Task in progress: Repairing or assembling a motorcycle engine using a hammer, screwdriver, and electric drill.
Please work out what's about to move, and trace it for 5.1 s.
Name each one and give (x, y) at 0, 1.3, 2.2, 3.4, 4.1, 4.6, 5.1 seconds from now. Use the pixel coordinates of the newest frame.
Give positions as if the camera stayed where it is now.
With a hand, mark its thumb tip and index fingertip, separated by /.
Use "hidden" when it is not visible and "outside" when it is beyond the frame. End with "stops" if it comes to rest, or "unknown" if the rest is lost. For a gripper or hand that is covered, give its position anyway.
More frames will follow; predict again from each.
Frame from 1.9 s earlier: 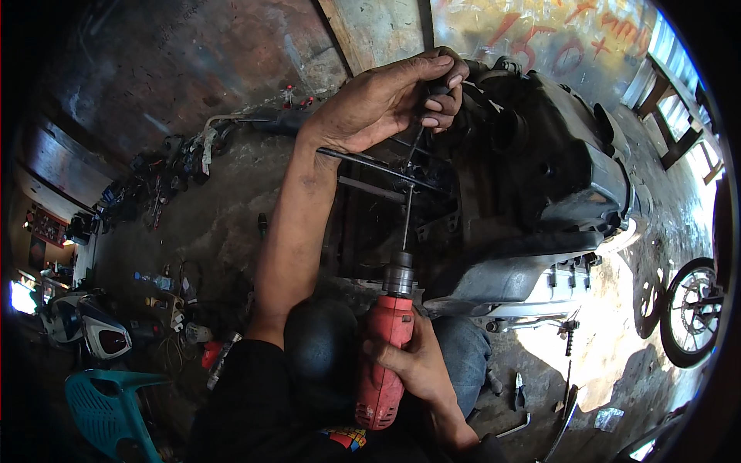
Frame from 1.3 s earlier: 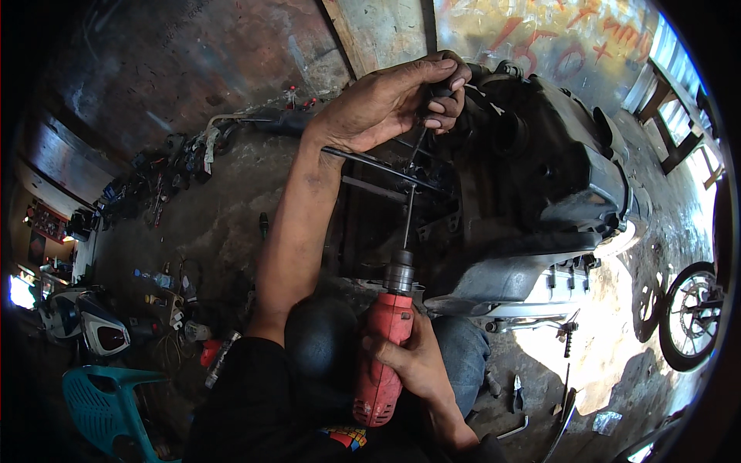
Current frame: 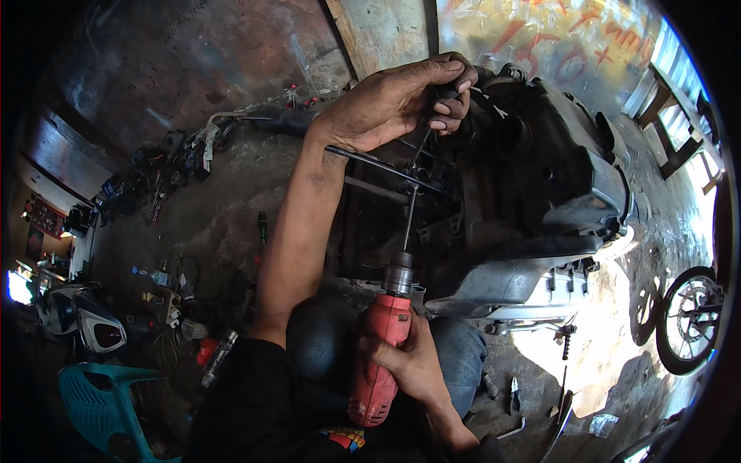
red electric drill: (387, 328) (385, 326) (386, 325) (384, 325) (391, 327) (393, 339) (396, 390)
left hand: (461, 65)/(454, 92) (460, 63)/(460, 95) (460, 65)/(469, 94) (457, 64)/(468, 94) (459, 59)/(459, 95) (456, 69)/(477, 90) (482, 102)/(475, 101)
right hand: (357, 343)/(371, 322) (352, 344)/(367, 321) (355, 341)/(368, 317) (355, 340)/(369, 322) (362, 341)/(375, 321) (369, 366)/(378, 333) (383, 417)/(386, 379)

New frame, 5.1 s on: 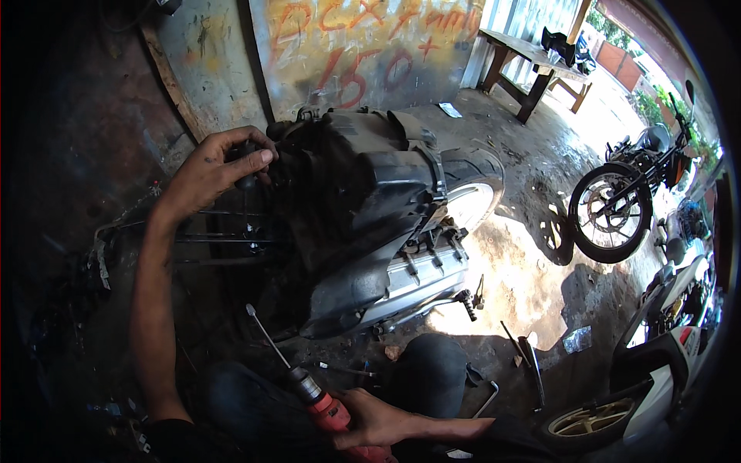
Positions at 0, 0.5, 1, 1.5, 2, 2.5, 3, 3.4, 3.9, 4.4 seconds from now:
red electric drill: (330, 414) (340, 411) (338, 410) (342, 414) (342, 415) (328, 370) (319, 361) (313, 357) (311, 353) (318, 352)
left hand: (273, 158)/(274, 157) (80, 123)/(90, 85) (94, 206)/(97, 181) (98, 220)/(101, 197) (39, 262)/(38, 223) (235, 134)/(255, 114) (246, 149)/(272, 162) stops
right hand: (332, 441)/(317, 410) (343, 438)/(327, 410) (342, 436)/(325, 408) (341, 439)/(323, 409) (335, 439)/(325, 410) (312, 392)/(315, 374) (306, 376)/(306, 351) (296, 377)/(301, 366) (294, 377)/(297, 368) (305, 373)/(307, 366)

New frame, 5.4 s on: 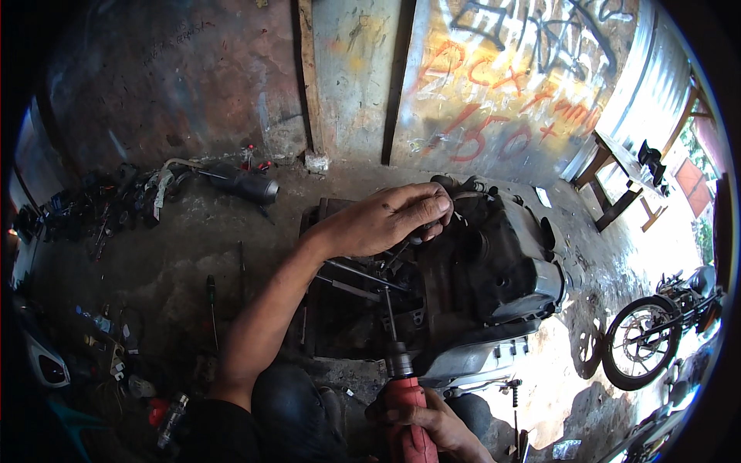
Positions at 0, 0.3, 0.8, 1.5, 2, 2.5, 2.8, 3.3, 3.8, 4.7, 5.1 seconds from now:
red electric drill: (405, 398) (407, 398) (403, 396) (406, 397) (407, 401) (397, 462) outside outside (432, 419) (417, 402) (415, 405)
black-handled screwdriver: (415, 238) (415, 237) (413, 234) (414, 238) (413, 237) (412, 234) (402, 230) (408, 231) (415, 237) (416, 232) (415, 230)
left hand: (445, 205)/(447, 222) (444, 205)/(445, 223) (443, 205)/(440, 224) (448, 206)/(447, 224) (444, 207)/(445, 223) (439, 200)/(438, 219) (425, 189)/(423, 210) (434, 193)/(437, 217) (446, 213)/(449, 225) (431, 241)/(454, 215) (428, 241)/(454, 211)
right hand: (394, 417)/(383, 405) (395, 417)/(384, 402) (391, 408)/(381, 404) (393, 411)/(380, 404) (391, 424)/(380, 410) outside/(379, 450) outside outside/(418, 446) (411, 441)/(428, 401) (386, 417)/(406, 396) (386, 420)/(408, 398)

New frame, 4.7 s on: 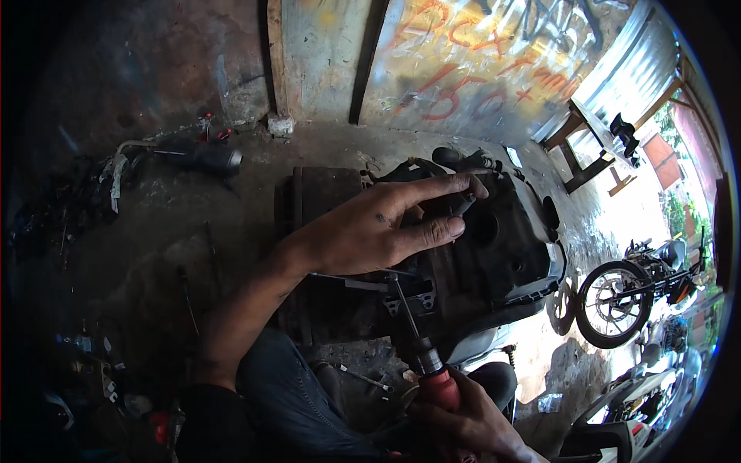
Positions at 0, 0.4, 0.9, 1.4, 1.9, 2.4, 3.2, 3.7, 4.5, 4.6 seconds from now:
red electric drill: (439, 388) (435, 391) (429, 391) (427, 390) (424, 390) (424, 390) (422, 390) stops
left hand: (460, 233)/(474, 198) (457, 233)/(477, 196) (456, 229)/(476, 193) (450, 223)/(470, 198) (447, 220)/(469, 196) (447, 227)/(471, 198) (449, 218)/(475, 190) (445, 212)/(469, 193) stops
right hand: (415, 410)/(423, 381) (415, 411)/(424, 382) (410, 413)/(428, 385) stops

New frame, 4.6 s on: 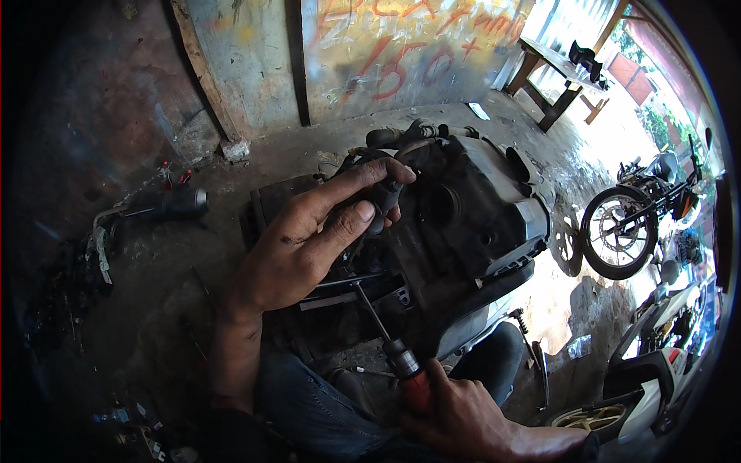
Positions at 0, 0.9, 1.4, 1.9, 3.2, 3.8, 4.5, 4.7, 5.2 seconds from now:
right hand: (407, 415)/(425, 372) (409, 413)/(419, 364) (408, 418)/(423, 385) (407, 415)/(422, 361) (399, 420)/(423, 382) (401, 419)/(411, 392) (396, 417)/(401, 404) (399, 414)/(402, 402) (398, 414)/(409, 397)

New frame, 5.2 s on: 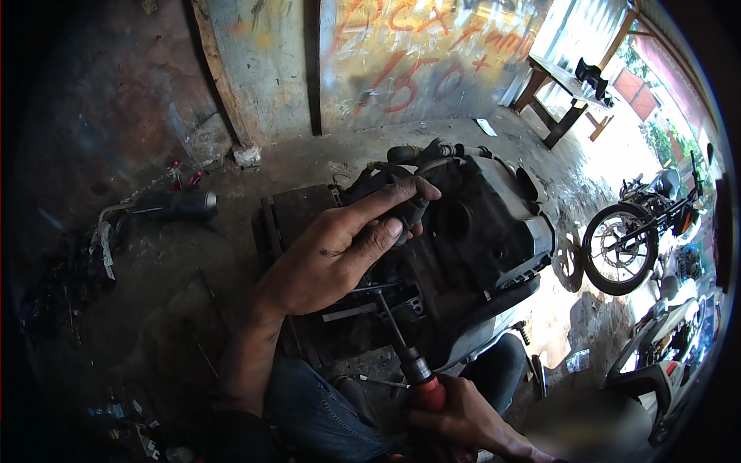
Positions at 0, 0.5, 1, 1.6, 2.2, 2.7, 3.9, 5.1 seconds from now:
red electric drill: (427, 394) (421, 395) (420, 393) (419, 393) (415, 392) (414, 392) (415, 393) (436, 428)
right hand: (408, 418)/(417, 402) (403, 420)/(420, 399) (398, 420)/(422, 398) (397, 416)/(427, 390) (398, 412)/(422, 389) (407, 402)/(421, 401) (392, 418)/(427, 389) (430, 449)/(437, 409)

